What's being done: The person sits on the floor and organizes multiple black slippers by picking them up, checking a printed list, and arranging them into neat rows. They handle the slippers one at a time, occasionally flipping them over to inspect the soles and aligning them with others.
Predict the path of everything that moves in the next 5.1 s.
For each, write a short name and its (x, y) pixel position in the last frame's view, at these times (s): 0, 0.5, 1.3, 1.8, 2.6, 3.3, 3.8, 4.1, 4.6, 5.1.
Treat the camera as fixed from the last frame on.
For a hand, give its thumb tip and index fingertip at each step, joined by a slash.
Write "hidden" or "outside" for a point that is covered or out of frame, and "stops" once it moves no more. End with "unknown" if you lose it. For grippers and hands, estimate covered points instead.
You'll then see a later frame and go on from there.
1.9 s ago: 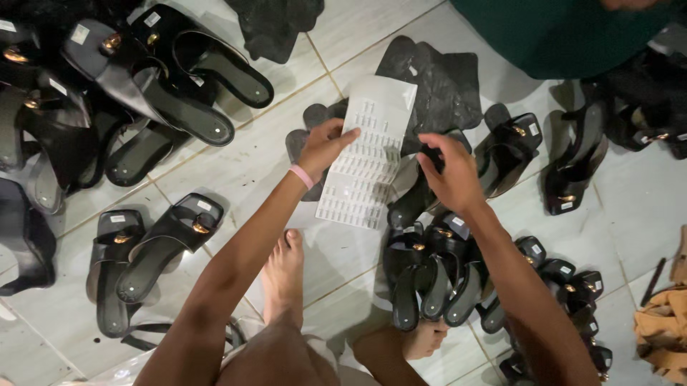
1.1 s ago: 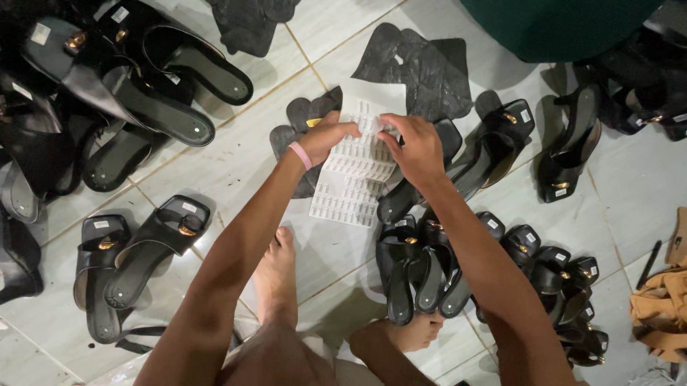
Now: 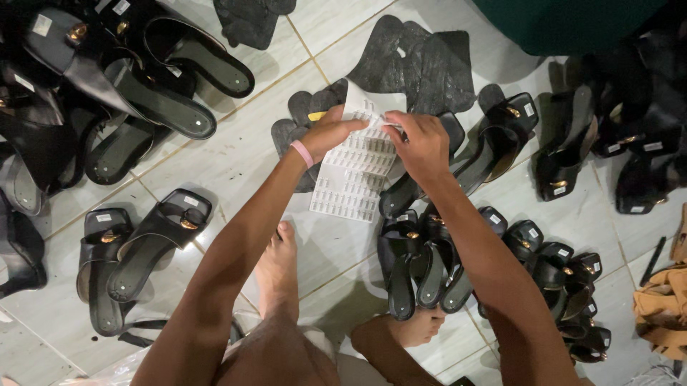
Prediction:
small white label sticker: (380, 123) hidden hidden hidden (441, 134) (452, 129) (450, 128) (448, 126) (451, 129) (453, 133)
left hand: (365, 122)/(367, 115) (352, 139)/(344, 103) (390, 148)/(408, 142) (397, 134)/(394, 128) (402, 156)/(396, 115) (386, 227)/(377, 182) (379, 225)/(378, 187) (380, 223)/(378, 189) (361, 207)/(360, 183) (315, 186)/(308, 171)
right hand: (384, 129)/(390, 118) (399, 163)/(410, 134) (430, 150)/(433, 97) (419, 145)/(442, 100) (452, 144)/(475, 117) (455, 130)/(476, 103) (451, 132)/(473, 104) (448, 128)/(471, 106) (449, 125)/(469, 109) (463, 127)/(480, 107)

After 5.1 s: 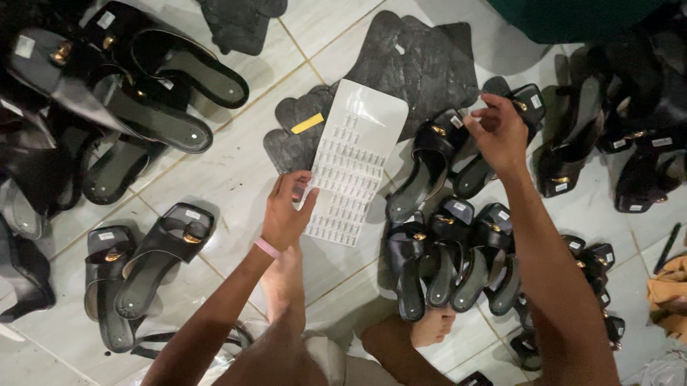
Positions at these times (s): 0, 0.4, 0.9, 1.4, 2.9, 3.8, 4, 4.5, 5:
white sticker sheet: (353, 163) (353, 163) (353, 163) (353, 163) (363, 157) (335, 159) (331, 155) (330, 154) (333, 150)
left hand: (315, 190)/(307, 175) (311, 187)/(305, 170) (308, 182)/(290, 156) (325, 173)/(308, 148) (332, 162)/(326, 138) (311, 141)/(325, 121) (313, 136)/(334, 112) (352, 220)/(345, 186) (341, 205)/(327, 174)
right hand: (465, 120)/(482, 98) (448, 120)/(468, 100) (451, 126)/(460, 109) (460, 127)/(463, 123) (377, 166)/(354, 132) (399, 135)/(386, 99) (402, 131)/(389, 93) (394, 133)/(379, 96) (391, 144)/(367, 105)

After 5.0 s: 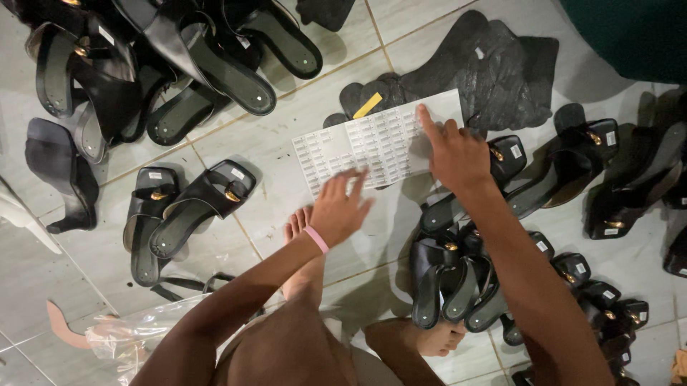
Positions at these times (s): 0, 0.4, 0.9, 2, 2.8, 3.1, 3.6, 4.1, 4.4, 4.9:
left hand: (371, 200)/(364, 166) (357, 169)/(339, 132) (371, 166)/(356, 113) (362, 192)/(336, 150) (364, 190)/(348, 150) (363, 191)/(349, 150) (364, 191)/(348, 150) (355, 189)/(339, 146) (353, 188)/(325, 150) (353, 190)/(345, 146)
right hand: (436, 150)/(423, 104) (456, 159)/(451, 120) (465, 203)/(462, 174) (418, 210)/(416, 181) (437, 157)/(444, 122) (438, 156)/(445, 122) (442, 157)/(449, 122) (447, 164)/(451, 129) (449, 165)/(452, 129) (451, 163)/(455, 123)

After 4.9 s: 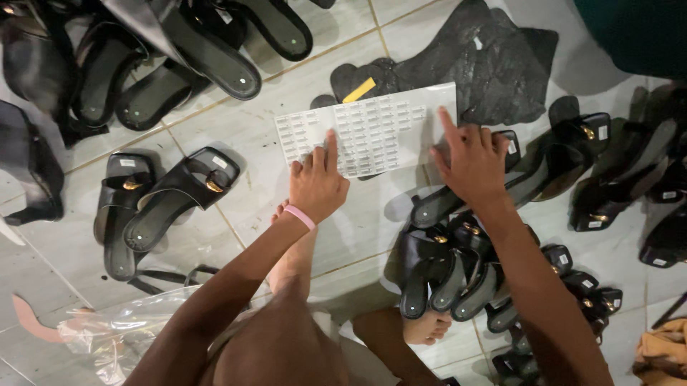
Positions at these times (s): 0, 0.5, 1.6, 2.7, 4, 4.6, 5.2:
white sticker sheet: (367, 133) (363, 132) (351, 132) (377, 222) (472, 233) (485, 221) (490, 224)
left hand: (338, 178)/(330, 132) (335, 178)/(327, 132) (343, 126)/(339, 93) (350, 220)/(354, 208) (400, 201)/(399, 191) (408, 189)/(405, 176) (428, 224)/(441, 176)
right hand: (438, 152)/(444, 110) (461, 151)/(453, 110) (399, 300)/(382, 272) (410, 283)/(415, 261) (514, 282)/(539, 261) (531, 267)/(554, 253) (530, 268)/(554, 253)

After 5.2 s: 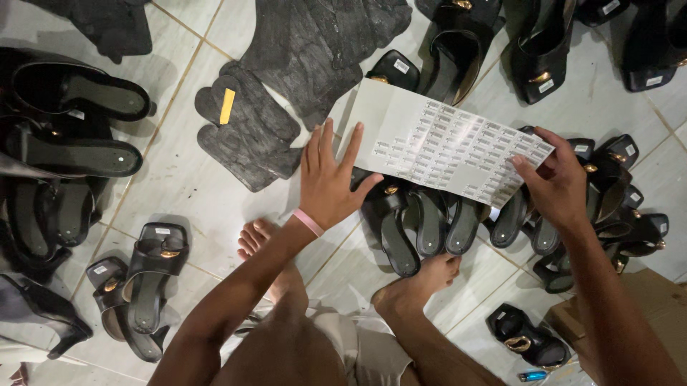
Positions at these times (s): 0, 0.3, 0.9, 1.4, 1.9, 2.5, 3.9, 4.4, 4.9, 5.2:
white sticker sheet: (445, 142) (446, 141) (443, 143) (440, 142) (451, 227) (624, 301) (554, 206) (560, 221) stops
left hand: (379, 176)/(361, 127) (385, 175)/(363, 124) (395, 183)/(381, 132) (387, 173)/(377, 131) (387, 230)/(380, 188) (368, 242)/(374, 234) (496, 180)/(490, 141) (483, 198)/(502, 175) (502, 219)/(508, 179) (508, 220)/(520, 184)
right hand: (516, 160)/(536, 131) (516, 159)/(537, 129) (515, 162)/(537, 132) (513, 163)/(533, 133) (509, 261)/(527, 239) (663, 371)/(645, 349) (602, 234)/(607, 222) (605, 248)/(611, 238) (611, 251)/(617, 241) (614, 252)/(622, 242)

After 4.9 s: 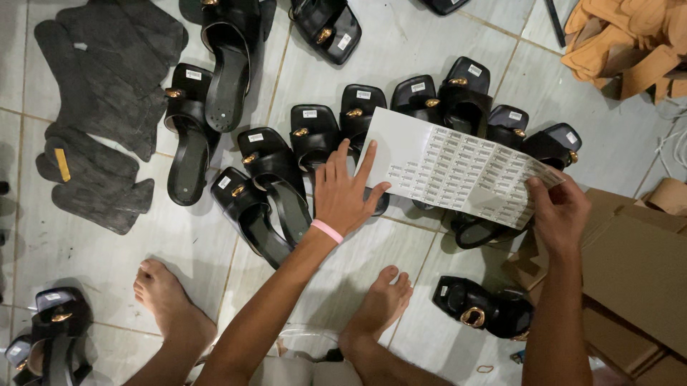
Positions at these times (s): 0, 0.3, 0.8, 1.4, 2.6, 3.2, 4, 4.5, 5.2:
white sticker sheet: (459, 167) (458, 169) (455, 170) (458, 170) (453, 169) (456, 166) (3, 78) (149, 139) (124, 177)
left hand: (388, 185)/(372, 143) (392, 184)/(382, 144) (415, 196)/(410, 158) (387, 164)/(370, 125) (384, 177)/(348, 135) (390, 162)/(351, 126) outside (110, 203)/(115, 208) (98, 240)/(64, 243)
right hand: (533, 180)/(537, 168) (534, 181)/(538, 167) (534, 182)/(538, 169) (536, 183)/(540, 171) (531, 182)/(538, 167) (529, 178)/(538, 164) (450, 131)/(454, 118) (427, 122)/(430, 111) (353, 190)/(342, 157)

